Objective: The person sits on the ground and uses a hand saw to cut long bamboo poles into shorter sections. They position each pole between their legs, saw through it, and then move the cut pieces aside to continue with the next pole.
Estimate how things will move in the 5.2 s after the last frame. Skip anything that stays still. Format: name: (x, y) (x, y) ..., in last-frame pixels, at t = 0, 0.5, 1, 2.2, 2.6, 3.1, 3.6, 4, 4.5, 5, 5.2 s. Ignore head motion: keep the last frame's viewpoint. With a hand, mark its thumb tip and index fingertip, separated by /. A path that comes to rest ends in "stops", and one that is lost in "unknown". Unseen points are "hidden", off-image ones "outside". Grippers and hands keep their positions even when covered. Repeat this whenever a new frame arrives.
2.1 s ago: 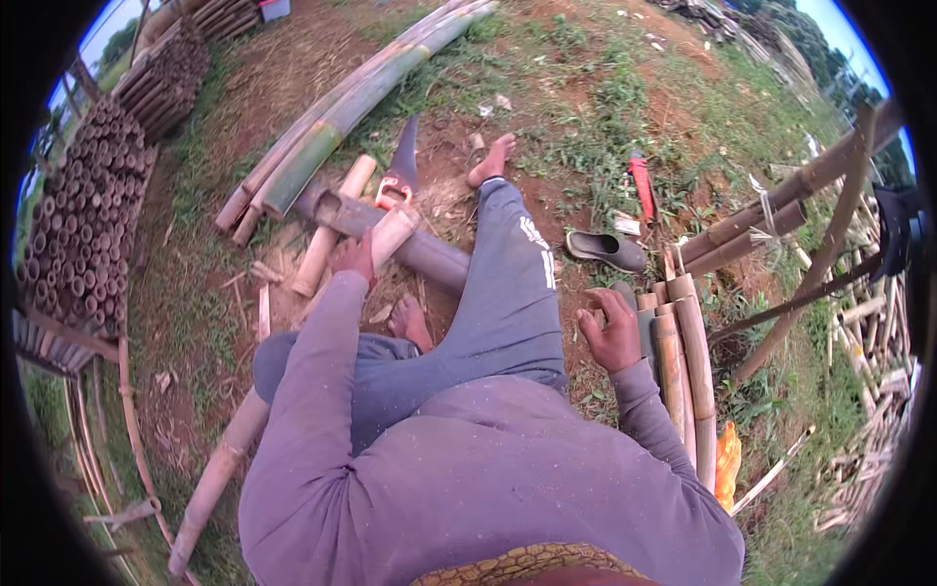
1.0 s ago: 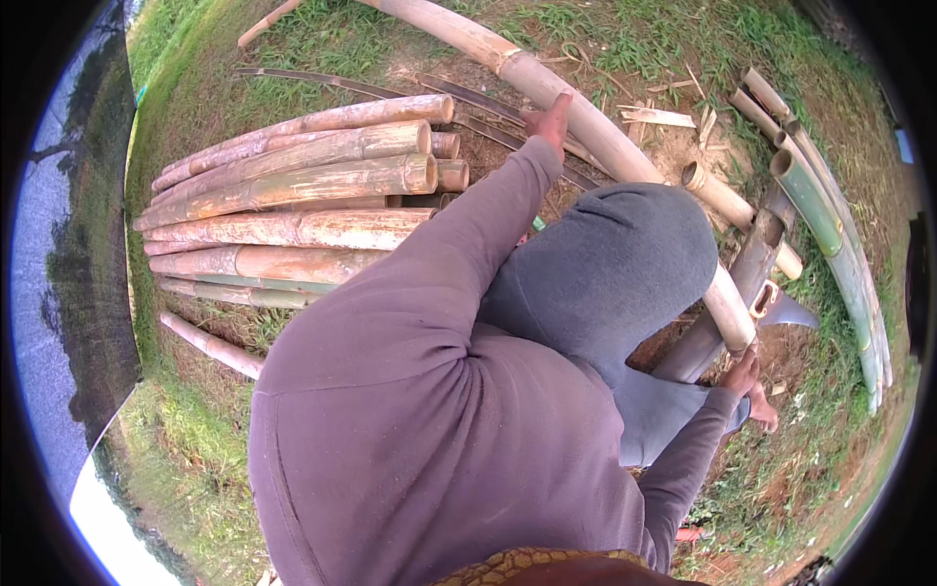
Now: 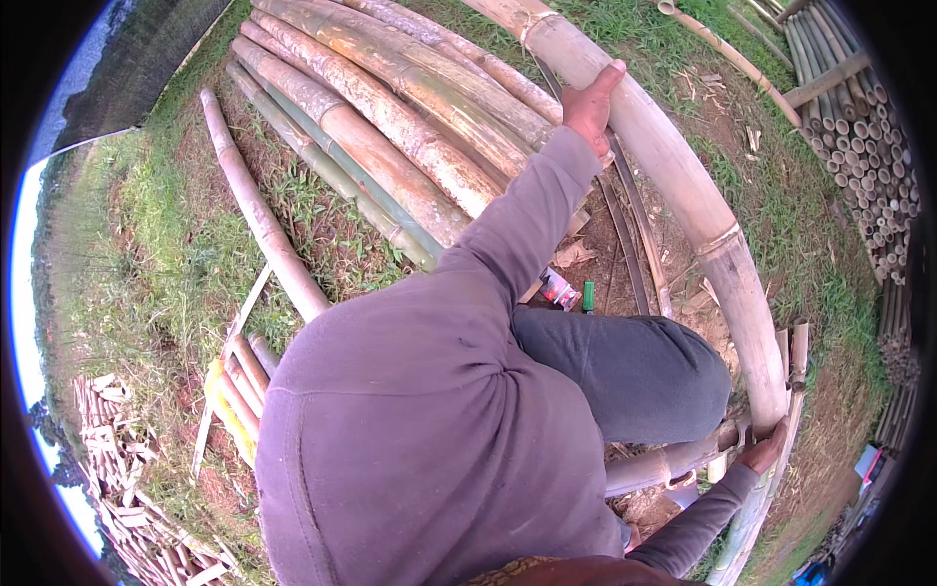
pale dry bamboo pole: (644, 132) (367, 131) (368, 155) (434, 170) stops
thick green bamboo pole: (744, 530) (744, 530) (744, 530) (744, 530) (744, 530) (762, 501) (735, 521) (739, 453) (763, 411) (744, 421) (755, 405)
left hand: (613, 64)/(605, 72) (309, 24)/(324, 32) (342, 103)/(325, 117) (419, 126)/(373, 105) (700, 323)/(717, 316) (750, 402)/(778, 398) (700, 389)/(729, 375) (669, 150)/(719, 145) (731, 277)/(770, 277) (720, 388)/(750, 384) (727, 335)/(762, 340)
right hand: (790, 419)/(785, 414) (630, 351)/(701, 290) (589, 352)/(622, 306) (599, 463)/(610, 465) (605, 460)/(602, 459) (603, 452)/(599, 455) (605, 450)/(599, 450) (608, 453)/(601, 452) (604, 452)/(599, 454) stops

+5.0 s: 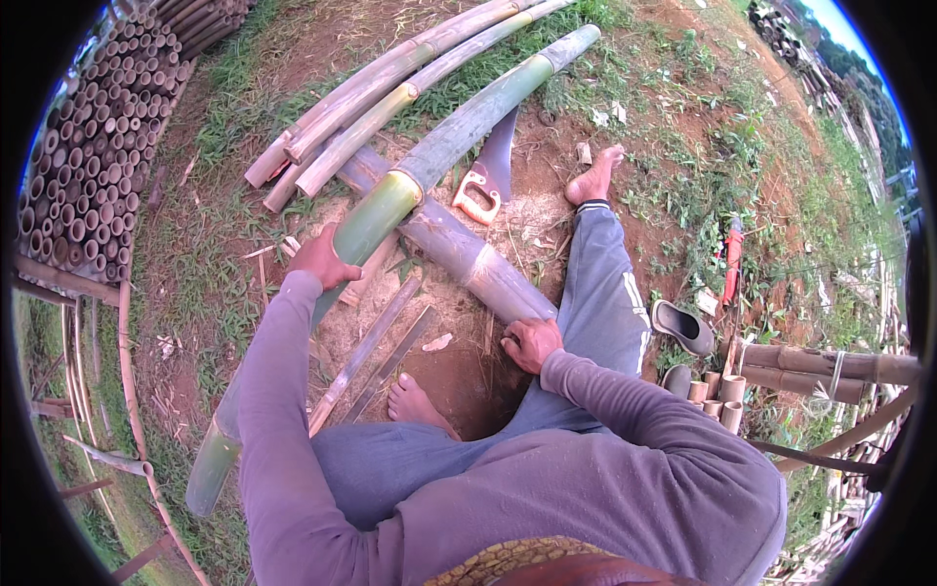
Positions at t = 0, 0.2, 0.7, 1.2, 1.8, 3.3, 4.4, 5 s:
thick green bamboo pole: (359, 234) (326, 259) (264, 359) (293, 328) (280, 344) (314, 304) stops
long thin bamboo measuring strip: (373, 388) (373, 388) (373, 388) (373, 388) (373, 388) (290, 417) (304, 332) (310, 311)
left hand: (356, 278)/(331, 227) (307, 326)/(281, 269) (254, 408)/(225, 382) (315, 362)/(277, 320) (283, 387)/(252, 347) (291, 395)/(296, 387) (316, 350)/(297, 328) (303, 350)/(293, 326)
right hand: (506, 343)/(510, 337) (508, 341)/(513, 334) (517, 326)/(522, 320) (518, 325)/(524, 320) (501, 342)/(501, 328) (443, 243)/(436, 219) (413, 198)/(407, 172) (475, 212)/(474, 196)

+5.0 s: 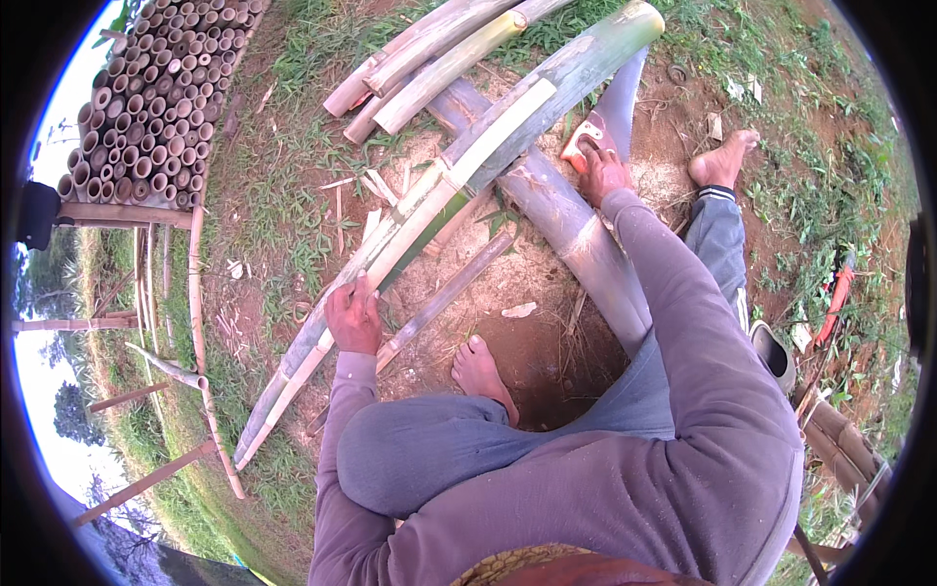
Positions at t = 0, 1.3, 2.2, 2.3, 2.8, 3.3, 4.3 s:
thick green bamboo pole: (417, 234) (417, 234) (417, 234) (417, 234) (417, 234) (417, 234) (408, 277)
long thin bamboo measuring strip: (384, 261) (393, 245) (390, 247) (385, 257) (377, 271) (411, 304) (441, 318)
hand saw with orange handle: (609, 120) (660, 177) (650, 167) (651, 175) (652, 183) (684, 164) (716, 225)
left hand: (372, 298)/(363, 274) (371, 292)/(361, 267) (373, 291)/(363, 267) (374, 292)/(364, 269) (375, 291)/(365, 268) (405, 329)/(393, 306) (408, 313)/(376, 261)
right hand: (587, 171)/(588, 151) (682, 221)/(687, 202) (684, 205)/(686, 189) (695, 215)/(693, 199) (697, 215)/(696, 200) (724, 209)/(720, 199) (723, 252)/(726, 245)

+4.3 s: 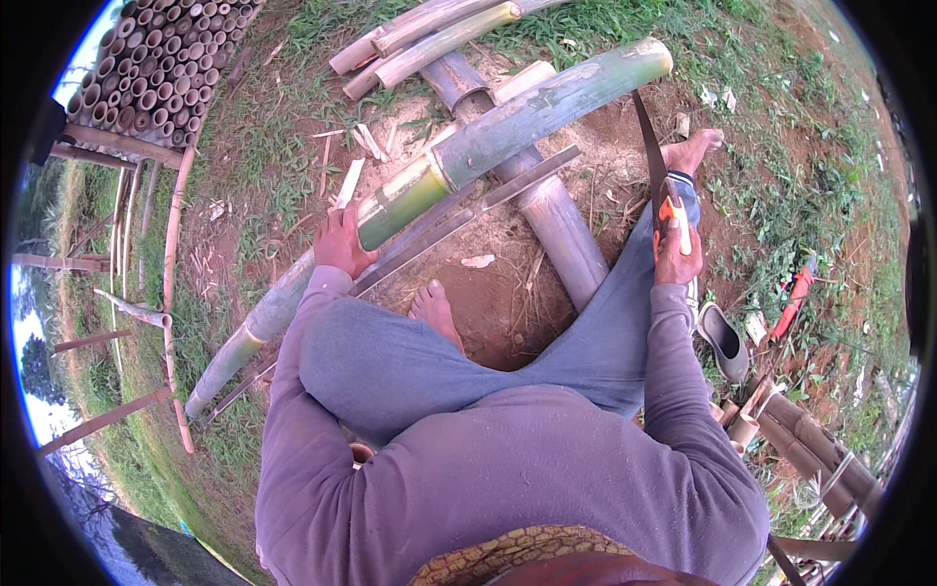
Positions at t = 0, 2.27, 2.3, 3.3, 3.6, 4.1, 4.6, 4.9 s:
thick green bamboo pole: (378, 220) (335, 274) (331, 289) (382, 259) (363, 255) (302, 208) (356, 168) (352, 162)
hand saw with orange handle: (660, 183) (619, 199) (619, 199) (619, 199) (619, 199) (619, 199) (619, 199) (613, 179)
left hand: (373, 254)/(351, 202) (343, 297)/(324, 258) (342, 302)/(323, 264) (393, 286)/(379, 244) (367, 280)/(355, 239) (304, 246)/(277, 209) (358, 195)/(345, 149) (368, 190)/(346, 137)
right hand: (671, 219)/(676, 215) (612, 50)/(623, 63) (607, 51)/(620, 65) (708, 100)/(711, 117) (696, 114)/(701, 131) (572, 45)/(577, 59) (635, 108)/(639, 101) (622, 245)/(623, 220)

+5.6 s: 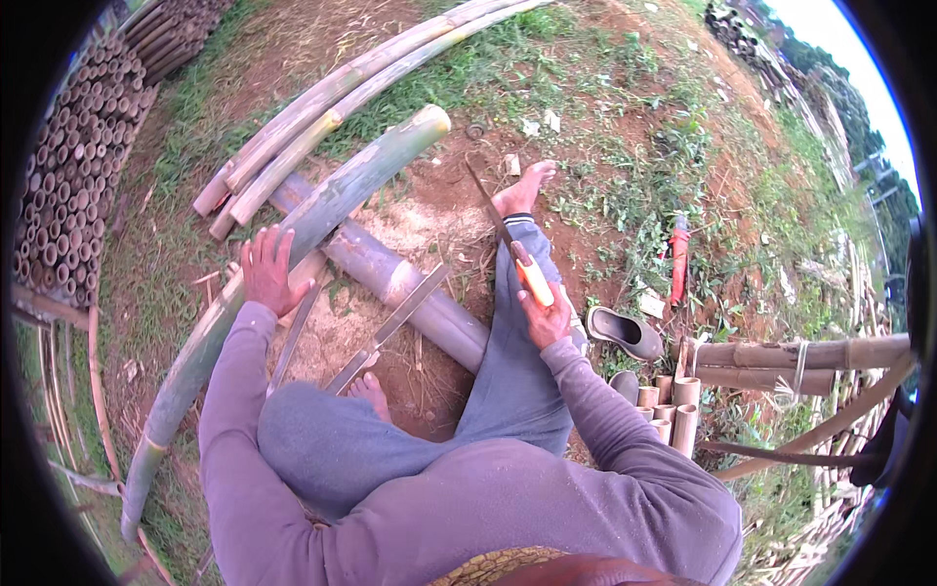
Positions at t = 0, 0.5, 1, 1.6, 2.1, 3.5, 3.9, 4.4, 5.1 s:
thick green bamboo pole: (252, 281) (238, 297) (238, 297) (204, 337) (210, 329) (224, 310) stops
hand saw with orange handle: (512, 245) (508, 244) (468, 261) (471, 229) (449, 224) (405, 218) (402, 224) (390, 218) (412, 235)
notched grey bamboo support log: (384, 271) (367, 266) (371, 264) (358, 283) stops
left hand: (304, 290)/(288, 238) (472, 326)/(467, 305) (484, 358)/(469, 338) (296, 270)/(270, 224) (296, 264)/(272, 233) (326, 239)/(300, 207) stops
right hand: (516, 291)/(527, 286) (505, 297)/(518, 291) (505, 325)/(515, 315) (499, 292)/(507, 289) (484, 287)/(492, 285) (452, 265)/(456, 250) (446, 262)/(450, 250) (442, 251)/(444, 234) (467, 264)/(465, 240)

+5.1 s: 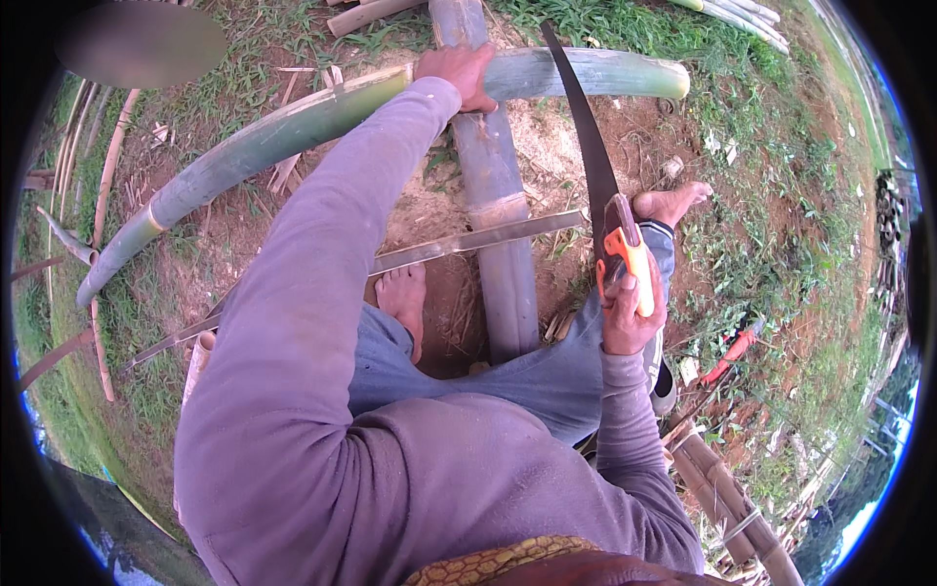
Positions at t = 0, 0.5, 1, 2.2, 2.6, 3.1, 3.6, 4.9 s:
hand saw with orange handle: (605, 193) (606, 205) (604, 209) (599, 170) (607, 227) (604, 198) (601, 188) (586, 108)
right hand: (628, 262)/(638, 235) (627, 276)/(636, 250) (625, 284)/(636, 258) (617, 235)/(629, 214) (623, 294)/(634, 268) (622, 271)/(634, 246) (621, 256)/(631, 231) (605, 171)/(615, 149)

